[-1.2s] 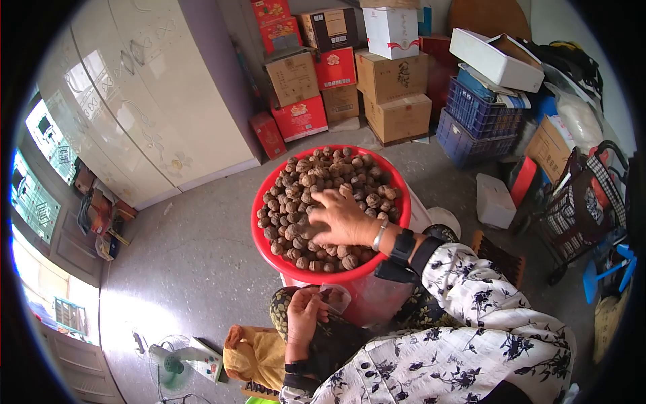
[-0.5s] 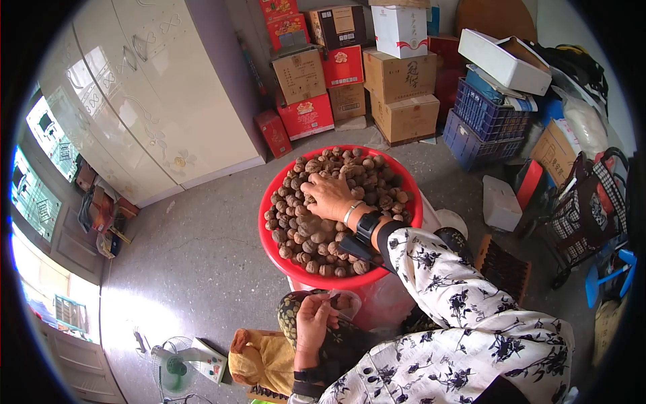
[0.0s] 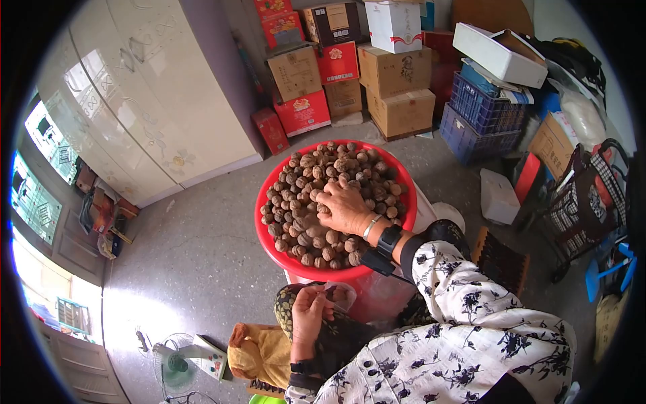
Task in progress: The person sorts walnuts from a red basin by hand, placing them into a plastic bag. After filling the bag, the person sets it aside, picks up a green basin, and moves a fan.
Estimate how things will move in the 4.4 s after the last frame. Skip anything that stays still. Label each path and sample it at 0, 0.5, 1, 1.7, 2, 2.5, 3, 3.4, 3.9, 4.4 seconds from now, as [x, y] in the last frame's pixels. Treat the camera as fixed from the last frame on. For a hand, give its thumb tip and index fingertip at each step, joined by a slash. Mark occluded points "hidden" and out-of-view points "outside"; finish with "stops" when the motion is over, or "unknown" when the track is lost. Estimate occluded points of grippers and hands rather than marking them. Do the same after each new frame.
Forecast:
brown walnut: hidden hidden hidden hidden hidden [307, 163] [323, 188] [322, 208] [346, 252] hidden
right hand: [323, 212]/[321, 201] [315, 238]/[308, 212] [304, 231]/[302, 218] [318, 232]/[318, 212] [308, 177]/[313, 149] [306, 170]/[314, 160] [319, 197]/[327, 185] [322, 220]/[321, 201] [347, 263]/[345, 243] [345, 292]/[338, 276]

